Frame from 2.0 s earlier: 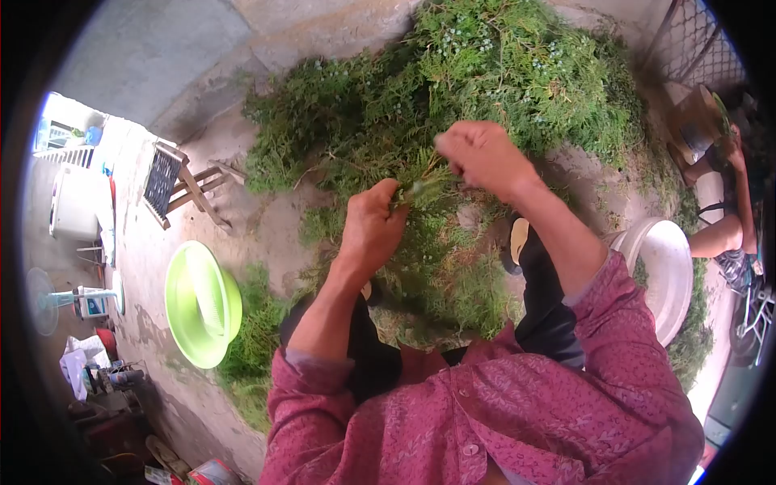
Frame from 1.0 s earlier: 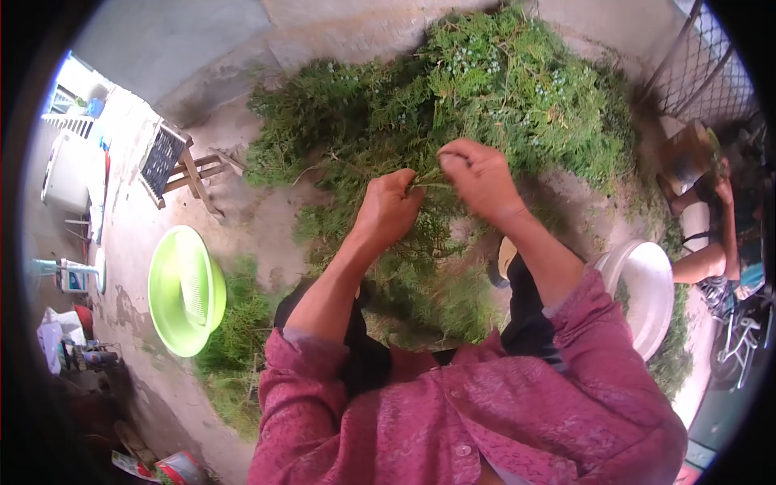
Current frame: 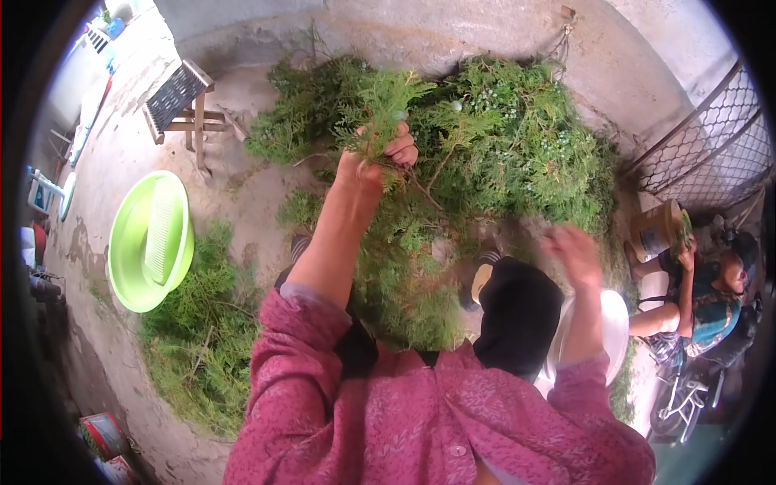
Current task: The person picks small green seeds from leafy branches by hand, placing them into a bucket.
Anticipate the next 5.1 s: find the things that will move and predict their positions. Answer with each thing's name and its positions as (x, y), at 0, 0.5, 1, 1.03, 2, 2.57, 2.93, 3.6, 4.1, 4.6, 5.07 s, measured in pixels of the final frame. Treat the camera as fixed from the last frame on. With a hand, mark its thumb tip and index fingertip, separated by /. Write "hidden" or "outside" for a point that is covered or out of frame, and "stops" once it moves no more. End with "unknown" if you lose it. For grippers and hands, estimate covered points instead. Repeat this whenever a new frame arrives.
leafy cypress branch: (388, 121) (413, 138) (456, 171) (457, 172) (457, 157) (427, 140) (451, 153) (460, 179) (465, 186) (461, 177) (387, 114)
left hand: (381, 116)/(401, 116) (405, 128)/(417, 136) (443, 154)/(452, 162) (445, 155)/(453, 163) (464, 166)/(461, 172) (417, 130)/(423, 140) (453, 152)/(426, 135) (464, 182)/(466, 179) (468, 194)/(471, 198) (449, 170)/(452, 175) (374, 120)/(391, 121)
right hand: (557, 229)/(549, 227) (449, 184)/(448, 191) (480, 177)/(478, 165) (479, 177)/(477, 166) (528, 155)/(531, 151) (454, 184)/(453, 193) (442, 201)/(442, 208) (507, 166)/(502, 164) (484, 193)/(471, 179) (508, 171)/(503, 166) (491, 178)/(485, 180)

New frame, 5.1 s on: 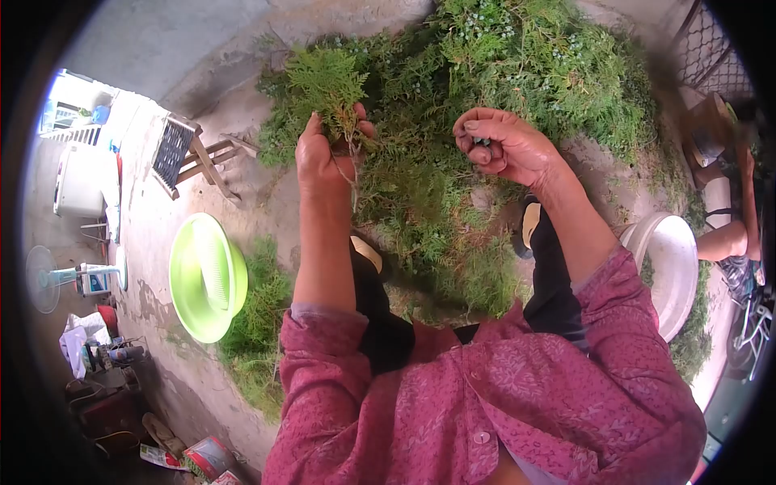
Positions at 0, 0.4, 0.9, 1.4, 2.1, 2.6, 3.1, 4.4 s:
leafy cypress branch: (332, 97) (313, 101) (221, 187) hidden hidden hidden hidden hidden
handful of small green seeds: (481, 142) (479, 146) (514, 119) (523, 118) (535, 117) (538, 122) (537, 121) hidden
left hand: (321, 109)/(340, 101) (304, 113)/(323, 101) (216, 203)/(218, 206) (268, 277)/(259, 268) (397, 258)/(398, 248) (390, 230)/(387, 225) (397, 246)/(397, 247) (362, 124)/(363, 114)
right hand: (469, 125)/(464, 129) (464, 127)/(460, 136) (502, 96)/(497, 106) (512, 92)/(509, 103) (525, 93)/(518, 105) (527, 95)/(523, 107) (521, 93)/(524, 106) (470, 101)/(473, 89)

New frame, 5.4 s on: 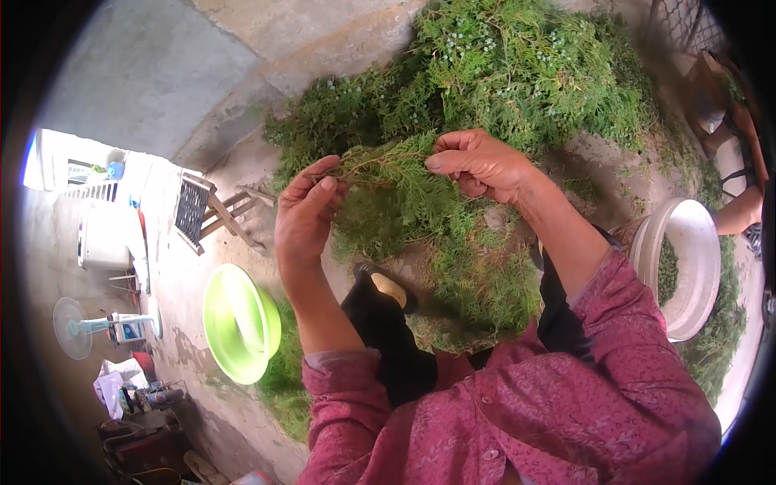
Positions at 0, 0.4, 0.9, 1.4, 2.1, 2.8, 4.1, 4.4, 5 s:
leafy cypress branch: (388, 176) (383, 167) (345, 148) (368, 156) (367, 159) (366, 166) (371, 143) (323, 143) (379, 147)
handful of small green seeds: hidden hidden (471, 153) (450, 164) (443, 167) (443, 174) (403, 213) (420, 219) (429, 169)
left hand: (327, 177)/(332, 159) (321, 165)/(323, 153) (285, 173)/(289, 171) (293, 170)/(298, 168) (298, 170)/(303, 167) (298, 169)/(304, 168) (297, 169)/(305, 165) (273, 182)/(277, 181) (308, 172)/(317, 168)
right hand: (430, 162)/(443, 165) (423, 167)/(436, 169) (450, 143)/(448, 143) (426, 133)/(429, 144) (420, 142)/(423, 152) (432, 154)/(431, 163) (373, 188)/(377, 195) (395, 201)/(389, 206) (403, 140)/(406, 147)

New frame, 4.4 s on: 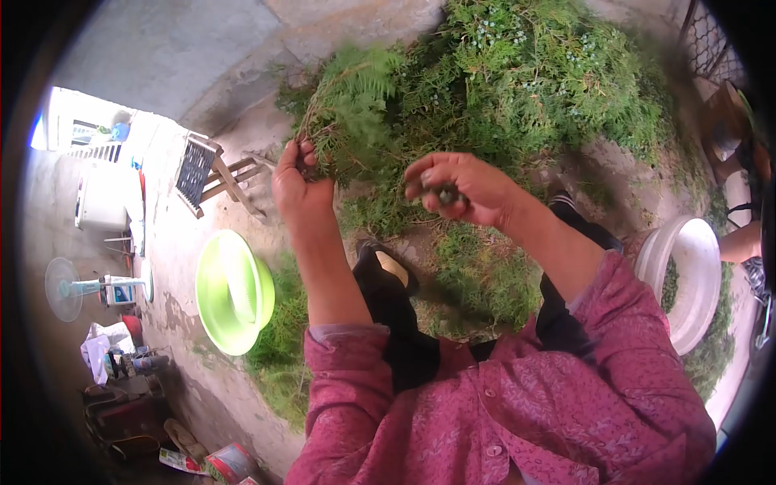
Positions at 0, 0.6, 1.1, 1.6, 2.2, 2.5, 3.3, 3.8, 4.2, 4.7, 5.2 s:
leafy cypress branch: (349, 107) (411, 116) (354, 106) (382, 114) (433, 123) (436, 120) (433, 135) (403, 136) (411, 128) (432, 136) (415, 132)
handful of small green seeds: (447, 195) (462, 145) (494, 158) (486, 144) hidden hidden hidden (470, 217) (469, 185) hidden hidden
left hand: (291, 141)/(296, 141) (331, 134)/(341, 131) (312, 139)/(316, 140) (315, 132)/(326, 126) (345, 120)/(357, 122) (343, 119)/(356, 123) (347, 121)/(358, 130) (318, 126)/(330, 135) (332, 125)/(344, 139) (348, 123)/(363, 127) (323, 126)/(337, 129)
right hand: (424, 173)/(417, 177) (441, 111)/(440, 119) (472, 140)/(460, 146) (465, 119)/(460, 127) (446, 137)/(447, 125) (445, 139)/(447, 118) (450, 173)/(442, 172) (446, 206)/(440, 212) (443, 165)/(435, 160) (440, 167)/(431, 141) (440, 192)/(438, 196)

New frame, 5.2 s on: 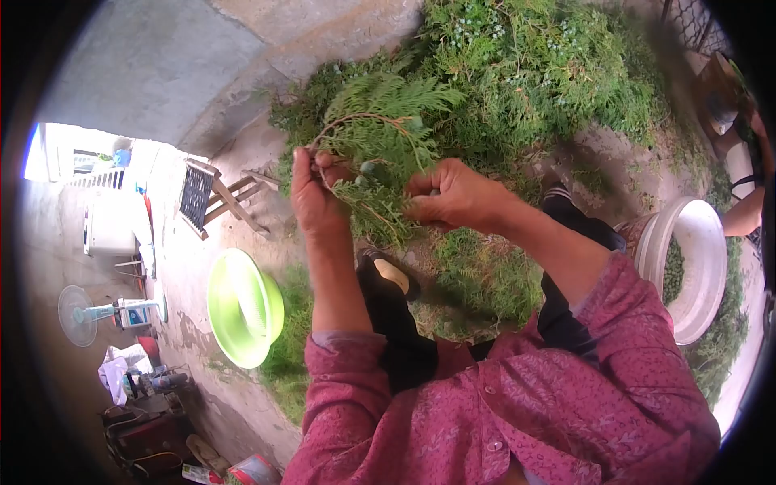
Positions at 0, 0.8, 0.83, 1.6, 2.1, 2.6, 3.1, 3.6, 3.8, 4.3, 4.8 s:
leafy cypress branch: (382, 148) (392, 140) (385, 139) (387, 149) (392, 153) (407, 162) (367, 185) (380, 211) (364, 208) (371, 121) (352, 126)
handful of small green seeds: hidden (441, 186) (445, 188) (440, 214) hidden hidden hidden hidden hidden hidden hidden
left hand: (298, 151)/(311, 152) (300, 152)/(315, 155) (293, 154)/(308, 157) (305, 155)/(318, 159) (316, 153)/(326, 155) (322, 149)/(333, 152) (282, 157)/(297, 159) (322, 152)/(344, 162) (309, 160)/(329, 155) (352, 142)/(373, 128) (310, 150)/(337, 144)
right hand: (407, 205)/(408, 208) (420, 168)/(414, 175) (423, 168)/(416, 174) (416, 197)/(406, 199) (407, 177)/(411, 169) (417, 197)/(423, 195) (699, 230)/(706, 212) (448, 193)/(443, 127) (401, 193)/(418, 188) (390, 191)/(390, 190) (451, 128)/(445, 126)

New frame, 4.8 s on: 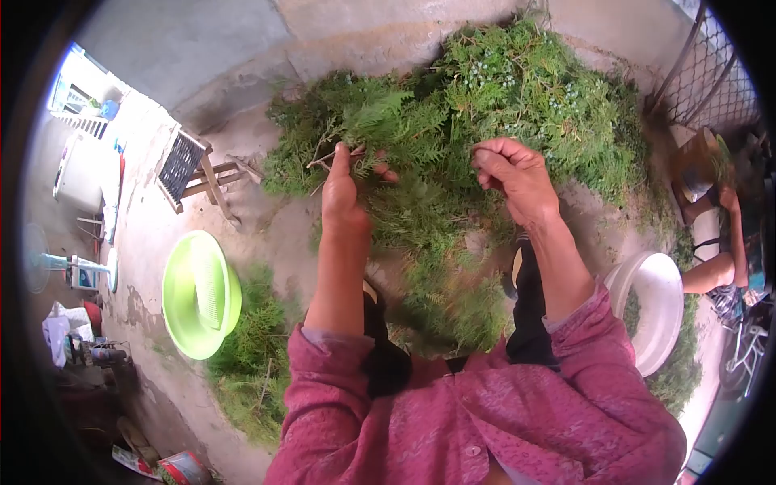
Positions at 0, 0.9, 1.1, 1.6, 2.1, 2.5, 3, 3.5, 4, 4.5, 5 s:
leafy cypress branch: (386, 133) (389, 145) (406, 148) (387, 149) (384, 157) (366, 156) (372, 166) (363, 165) (268, 210) hidden hidden
handful of small green seeds: hidden hidden hidden hidden hidden hidden (448, 207) (484, 203) hidden hidden hidden
left hand: (342, 144)/(366, 146) (354, 147)/(370, 154) (363, 146)/(377, 158) (342, 146)/(359, 156) (337, 141)/(352, 154) (324, 147)/(340, 154) (323, 151)/(341, 158) (307, 150)/(329, 153) (228, 212)/(243, 211) (274, 328)/(255, 319) (395, 267)/(385, 252)
right hand: (479, 156)/(473, 154) (430, 225)/(428, 204) (430, 229)/(430, 211) (441, 233)/(443, 224) (440, 215)/(436, 214) (430, 230)/(428, 233) (438, 187)/(430, 185) (472, 192)/(463, 188) (655, 249)/(651, 252) (630, 254)/(636, 245) (438, 197)/(437, 187)

